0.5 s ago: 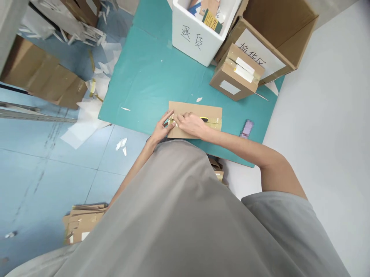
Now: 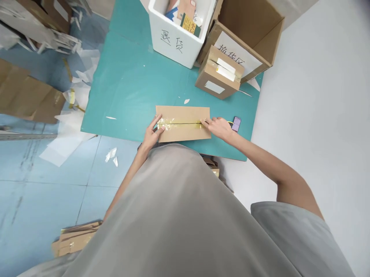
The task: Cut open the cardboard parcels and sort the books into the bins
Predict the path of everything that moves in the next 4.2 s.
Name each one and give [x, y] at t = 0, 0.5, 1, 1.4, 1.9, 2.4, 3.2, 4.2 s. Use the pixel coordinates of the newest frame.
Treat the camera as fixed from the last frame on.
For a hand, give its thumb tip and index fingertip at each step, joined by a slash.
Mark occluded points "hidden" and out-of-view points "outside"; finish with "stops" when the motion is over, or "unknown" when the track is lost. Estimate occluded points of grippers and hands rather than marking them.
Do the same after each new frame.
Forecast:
taped brown cardboard parcel: [183, 124] [150, 123] [152, 124] [146, 124] [141, 121] [196, 115] [198, 116] [199, 116]
yellow and black utility knife: [216, 122] [185, 126] [200, 133] [204, 138] [181, 133] [221, 109] [211, 127] [185, 127]
left hand: [165, 127]/[161, 115] [140, 111]/[123, 100] [140, 112]/[123, 99] [129, 109]/[112, 97] [106, 101]/[103, 105] unknown
right hand: [211, 124]/[203, 121] [178, 128]/[169, 124] [196, 135]/[186, 129] [204, 140]/[200, 134] [171, 128]/[175, 132] [213, 110]/[217, 111] [206, 124]/[210, 118] [192, 136]/[187, 124]

